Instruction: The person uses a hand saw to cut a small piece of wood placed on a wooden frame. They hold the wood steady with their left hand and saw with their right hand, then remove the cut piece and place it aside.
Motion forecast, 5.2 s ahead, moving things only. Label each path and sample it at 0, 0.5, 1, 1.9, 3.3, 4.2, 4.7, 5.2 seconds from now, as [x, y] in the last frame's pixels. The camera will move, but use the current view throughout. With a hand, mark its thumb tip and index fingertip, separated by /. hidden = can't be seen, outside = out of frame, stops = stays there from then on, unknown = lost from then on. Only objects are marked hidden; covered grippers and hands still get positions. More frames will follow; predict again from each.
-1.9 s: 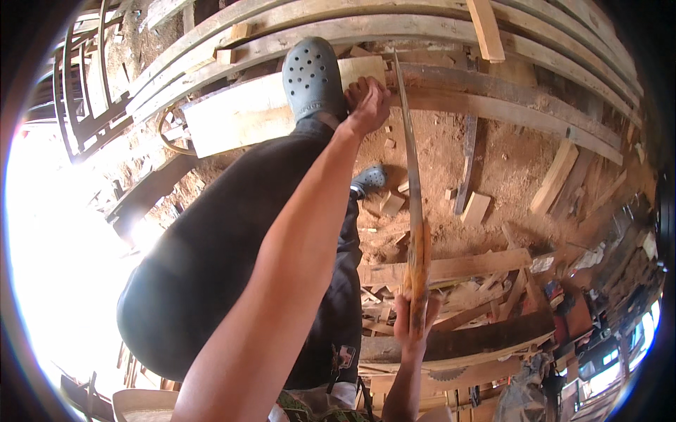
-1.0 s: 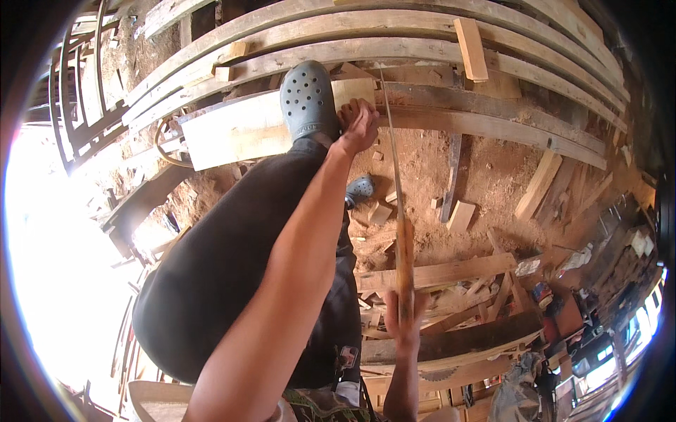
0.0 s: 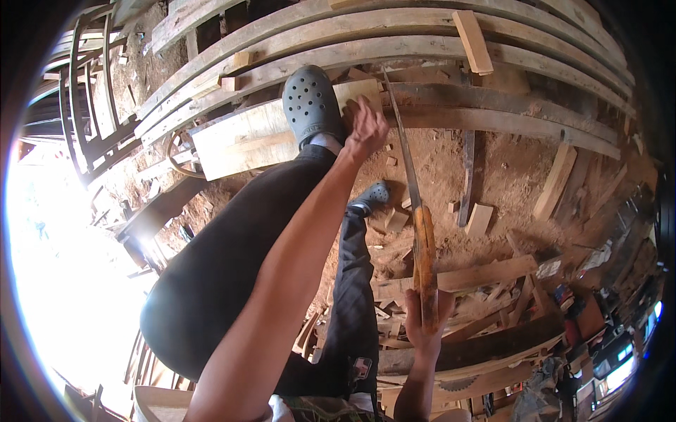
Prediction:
hand saw with orange wooden handle: [417, 204] [420, 205] [421, 207] [422, 231] [423, 253] [424, 225] [414, 215] [426, 264]
left hand: [379, 122]/[371, 105] [363, 95]/[361, 97] [369, 100]/[363, 99] [367, 110]/[363, 105] [368, 105]/[365, 107] stops
right hand: [404, 294]/[418, 292] [416, 295]/[421, 301] [410, 298]/[417, 290] [417, 337]/[430, 319] [402, 337]/[417, 313] [415, 322]/[421, 312] [407, 325]/[415, 315] [406, 342]/[415, 329]

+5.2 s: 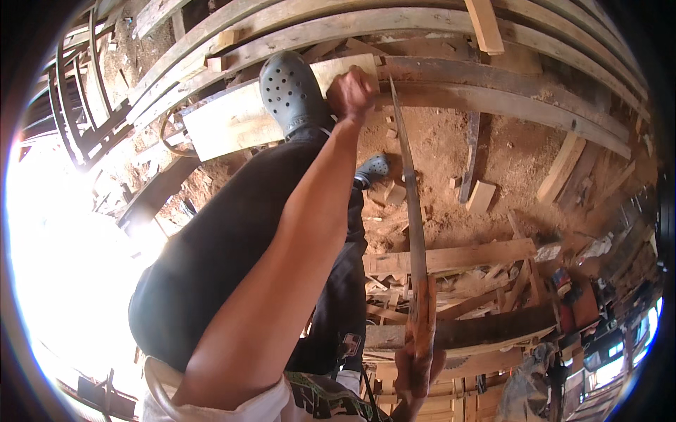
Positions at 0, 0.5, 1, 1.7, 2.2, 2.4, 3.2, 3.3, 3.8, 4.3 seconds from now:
hand saw with orange wooden handle: [418, 253] [413, 198] [411, 212] [404, 190] [413, 235] [411, 196] [406, 190] [409, 192] [409, 198] [410, 214]
right hand: [393, 331]/[403, 318] [400, 304]/[405, 299] [391, 312]/[402, 292] [394, 301]/[394, 286] [396, 319]/[414, 307] [398, 286]/[409, 269] [387, 302]/[398, 294] [388, 302]/[399, 294] [393, 308]/[401, 300] [395, 313]/[403, 304]

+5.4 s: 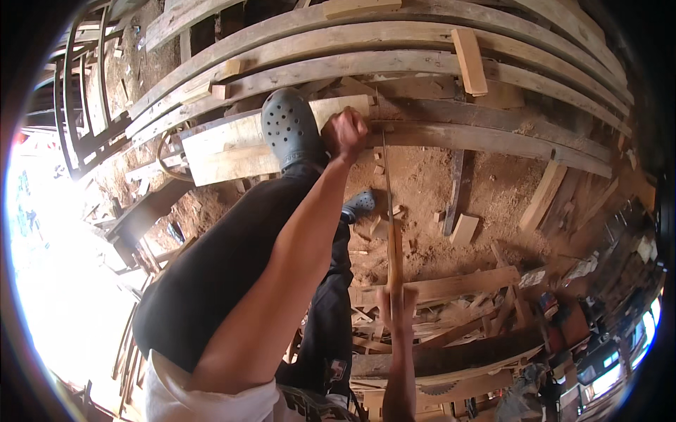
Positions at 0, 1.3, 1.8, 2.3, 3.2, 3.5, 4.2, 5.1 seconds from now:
hand saw with orange wooden handle: [392, 216] [387, 235] [385, 238] [385, 235] [384, 247] [384, 240] [385, 247] [382, 239]
right hand: [377, 293]/[390, 296] [367, 314]/[374, 309] [367, 310]/[374, 311] [366, 311]/[372, 311] [367, 326]/[375, 316] [367, 326]/[371, 323] [370, 323]/[374, 329] [362, 317]/[369, 311]

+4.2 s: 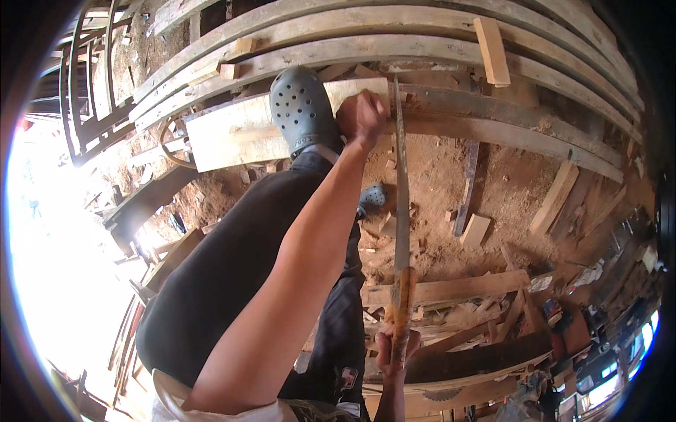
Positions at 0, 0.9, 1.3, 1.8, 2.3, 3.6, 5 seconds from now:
hand saw with orange wooden handle: [402, 245] [399, 235] [401, 229] [400, 232] [402, 234] [401, 234] [398, 224]
right hand: [384, 328]/[388, 335] [374, 321]/[382, 315] [380, 317]/[387, 316] [382, 309]/[388, 310] [380, 314]/[386, 313] [382, 316]/[384, 319] [380, 309]/[383, 316]

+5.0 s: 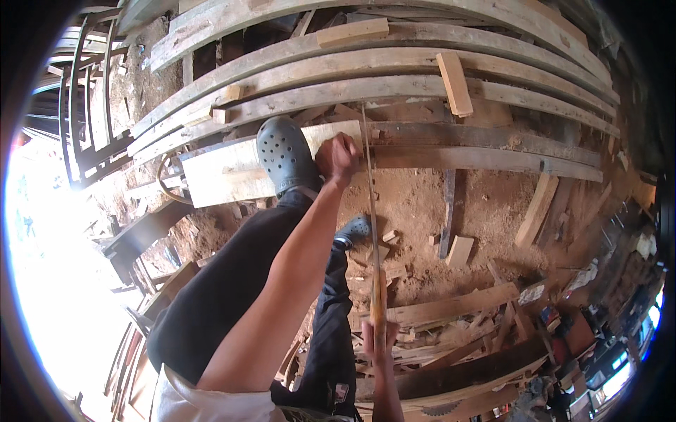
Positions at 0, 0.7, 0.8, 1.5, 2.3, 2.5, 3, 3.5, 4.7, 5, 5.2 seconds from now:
hand saw with orange wooden handle: [376, 251] [379, 282] [377, 278] [378, 255] [380, 273] [379, 252] [378, 267] [385, 269] [373, 240] [385, 268] [378, 239]
right hand: [364, 328]/[368, 334] [368, 346]/[370, 340] [370, 343]/[371, 338] [370, 344]/[375, 334] [371, 349]/[371, 348] [365, 345]/[374, 337] [368, 350]/[372, 341] [373, 367]/[383, 354] [370, 337]/[370, 326] [372, 356]/[373, 357] [368, 331]/[373, 339]

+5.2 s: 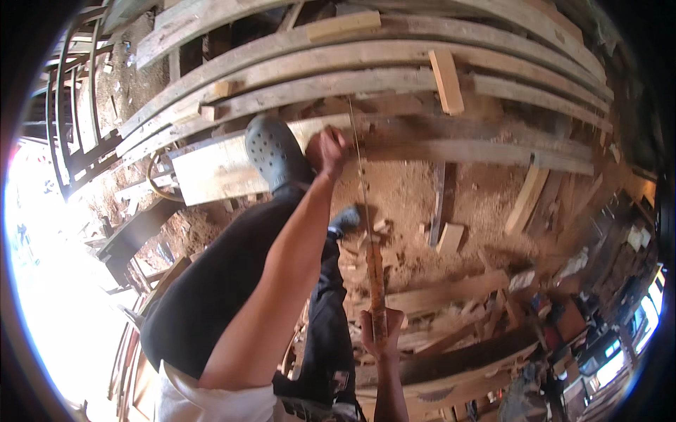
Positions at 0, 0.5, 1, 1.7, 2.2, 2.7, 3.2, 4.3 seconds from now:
hand saw with orange wooden handle: [370, 232] [369, 251] [374, 267] [372, 271] [371, 269] [360, 243] [367, 284] [368, 260]
right hand: [363, 322]/[368, 330] [360, 331]/[363, 320] [366, 344]/[373, 331] [362, 344]/[369, 337] [360, 344]/[362, 342] [356, 333]/[357, 322] [355, 337]/[362, 330] [355, 328]/[363, 310]

